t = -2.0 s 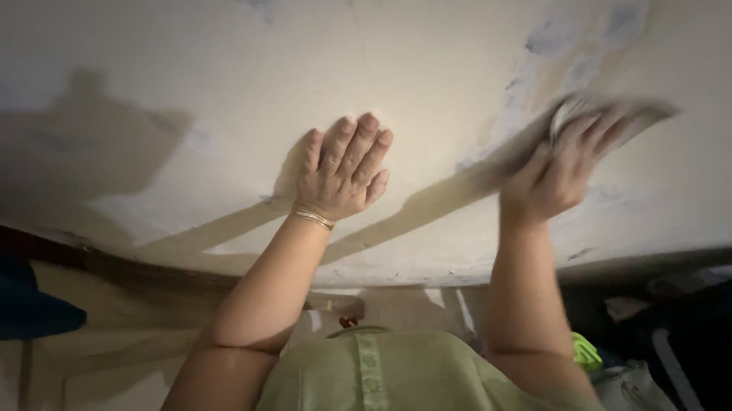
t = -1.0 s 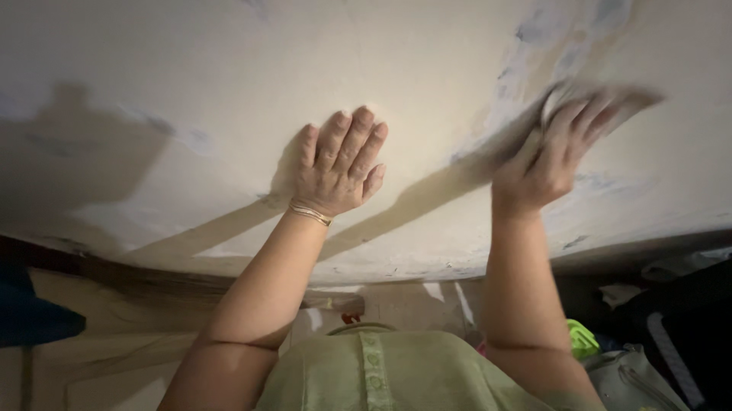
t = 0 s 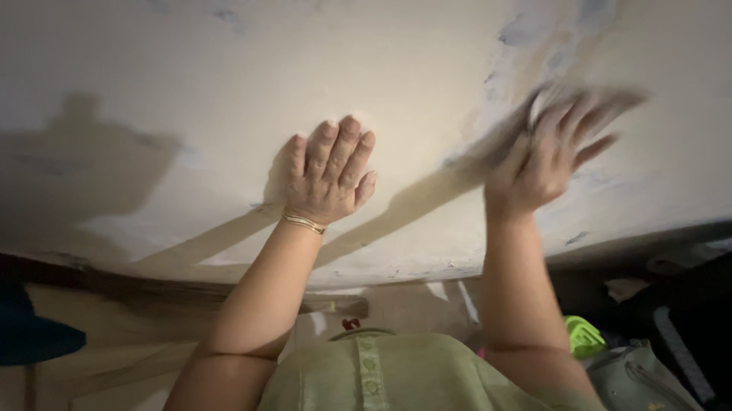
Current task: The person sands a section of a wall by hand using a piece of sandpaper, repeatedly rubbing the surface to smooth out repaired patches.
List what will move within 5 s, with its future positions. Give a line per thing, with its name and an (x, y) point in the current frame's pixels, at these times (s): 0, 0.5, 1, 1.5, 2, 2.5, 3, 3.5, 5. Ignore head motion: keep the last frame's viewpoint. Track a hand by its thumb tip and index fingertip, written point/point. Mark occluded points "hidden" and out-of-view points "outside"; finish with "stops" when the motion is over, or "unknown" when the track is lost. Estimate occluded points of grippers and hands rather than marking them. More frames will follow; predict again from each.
maroon sandpaper with pale backing: (580, 112) (581, 113) (572, 121) (573, 119) (552, 128) (544, 140) (516, 158) (502, 168) (465, 257)
left hand: (367, 173)/(370, 131) (367, 172)/(368, 130) (368, 169)/(369, 128) (363, 169)/(365, 129) (360, 170)/(363, 130) (359, 171)/(362, 130) (376, 195)/(392, 185) (378, 222)/(405, 204) (446, 251)/(446, 253)
right hand: (537, 130)/(561, 92) (534, 129)/(558, 100) (531, 136)/(548, 105) (531, 133)/(552, 98) (512, 145)/(531, 114) (506, 156)/(532, 126) (492, 176)/(505, 146) (477, 180)/(483, 157) (480, 272)/(468, 250)

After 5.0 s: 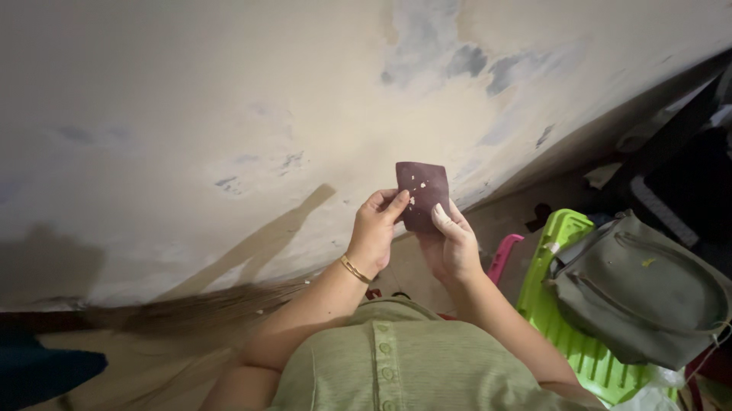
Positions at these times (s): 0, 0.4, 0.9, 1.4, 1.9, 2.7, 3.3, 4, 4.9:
maroon sandpaper with pale backing: (423, 194) (437, 187) (507, 110) (529, 76) (539, 82) (475, 96) (523, 90) (436, 91) (470, 77)
left hand: (404, 194)/(406, 195) (405, 199)/(409, 198) (369, 199)/(362, 169) (344, 189)/(318, 144) (340, 183)/(307, 145) (335, 181)/(305, 139) (327, 179)/(305, 138) (338, 178)/(306, 140) (331, 179)/(308, 139)
right hand: (439, 205)/(423, 186) (450, 192)/(437, 181) (492, 115)/(516, 91) (496, 96)/(529, 61) (516, 99)/(553, 62) (447, 113)/(473, 73) (501, 98)/(532, 69) (415, 128)/(434, 83) (438, 111)/(461, 73)

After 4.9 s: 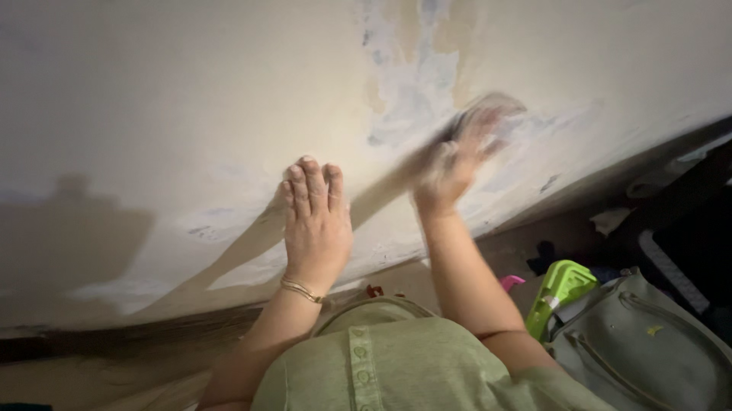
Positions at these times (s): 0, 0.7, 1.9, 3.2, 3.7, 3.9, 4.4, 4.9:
maroon sandpaper with pale backing: (485, 119) (521, 103) (516, 88) (483, 111) (506, 90) (438, 125) (437, 109) (417, 117)
left hand: (346, 202)/(330, 163) (333, 208)/(328, 169) (319, 205)/(303, 170) (320, 212)/(317, 176) (323, 209)/(320, 174) (323, 206)/(319, 171) (326, 204)/(324, 169) (327, 204)/(329, 168)
right hand: (453, 146)/(476, 114) (473, 128)/(497, 90) (468, 132)/(507, 61) (540, 109)/(493, 87) (486, 122)/(505, 76) (444, 137)/(418, 124) (441, 142)/(424, 113) (438, 146)/(422, 117)

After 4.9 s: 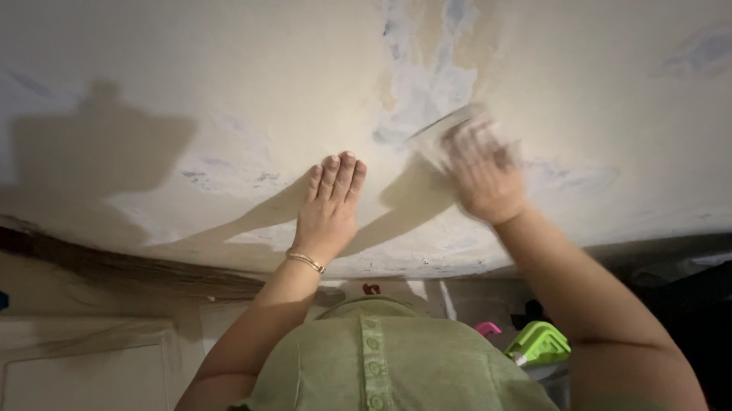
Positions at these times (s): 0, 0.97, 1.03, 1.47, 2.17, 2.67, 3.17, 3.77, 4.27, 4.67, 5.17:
maroon sandpaper with pale backing: (451, 136) (427, 155) (415, 172) (459, 147) (601, 140) (597, 160) (592, 210) (521, 131) (449, 145) (499, 153) (474, 146)
left hand: (347, 194)/(360, 160) (347, 197)/(357, 160) (346, 198)/(357, 162) (345, 203)/(352, 167) (346, 205)/(354, 168) (346, 207)/(353, 168) (359, 212)/(364, 172) (369, 175)/(368, 139) (368, 172)/(370, 140) (373, 176)/(376, 142) (371, 174)/(376, 142)
right hand: (463, 167)/(456, 136) (476, 161)/(466, 141) (454, 180)/(437, 154) (467, 167)/(478, 141) (552, 158)/(590, 130) (563, 168)/(588, 151) (608, 228)/(599, 208) (483, 157)/(517, 136) (453, 168)/(471, 149) (479, 174)/(496, 156) (457, 171)/(480, 154)

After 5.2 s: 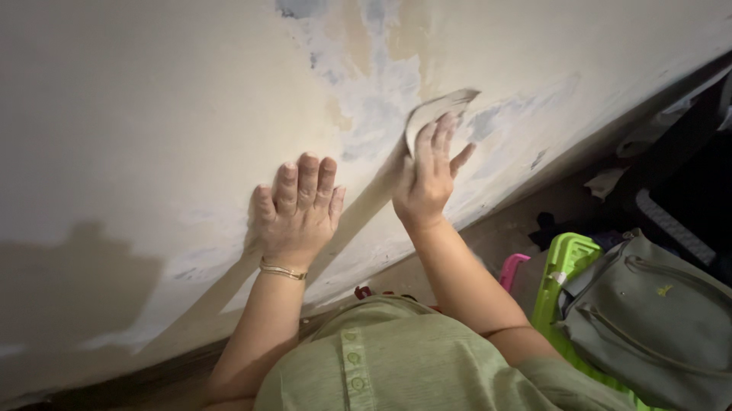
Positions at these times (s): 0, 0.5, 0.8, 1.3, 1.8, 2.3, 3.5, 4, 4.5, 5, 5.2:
maroon sandpaper with pale backing: (435, 120) (429, 124) (508, 108) (502, 105) (480, 104) (474, 102) (533, 76) (540, 80) (558, 65) (558, 70) (511, 117)
right hand: (426, 152)/(444, 126) (430, 145)/(429, 127) (465, 140)/(487, 112) (462, 137)/(477, 113) (455, 143)/(472, 113) (452, 141)/(469, 111) (494, 122)/(516, 88) (496, 126)/(520, 92) (506, 117)/(534, 83) (511, 119)/(538, 86) (485, 145)/(505, 116)

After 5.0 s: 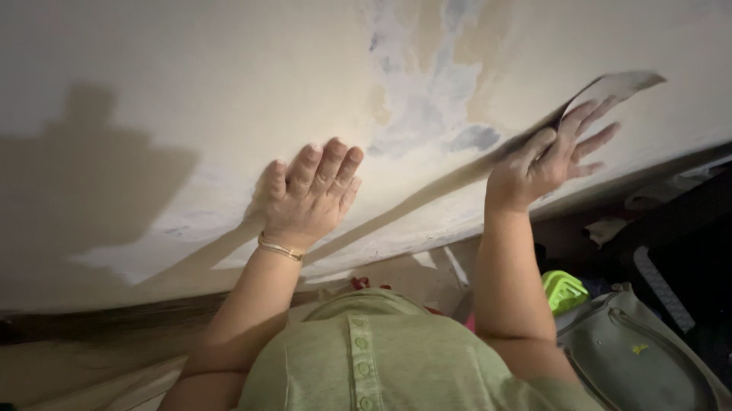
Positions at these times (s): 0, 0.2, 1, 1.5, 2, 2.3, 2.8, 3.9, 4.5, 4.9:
maroon sandpaper with pale backing: (600, 97) (542, 136) (600, 96) (585, 107) (602, 96) (527, 146) (535, 194) (503, 201) (514, 199) (514, 213)
left hand: (352, 184)/(353, 156) (351, 186)/(353, 157) (350, 186)/(350, 159) (348, 188)/(347, 160) (346, 187)/(344, 162) (344, 192)/(341, 166) (420, 230)/(450, 226) (497, 216)/(491, 217) (507, 229)/(507, 213) (462, 226)/(467, 203)
right hand: (543, 139)/(577, 110) (511, 160)/(536, 135) (540, 144)/(572, 114) (531, 147)/(564, 118) (540, 141)/(573, 112) (508, 165)/(532, 137) (572, 204)/(560, 198) (491, 239)/(537, 224) (483, 221)/(515, 196) (497, 217)/(516, 198)

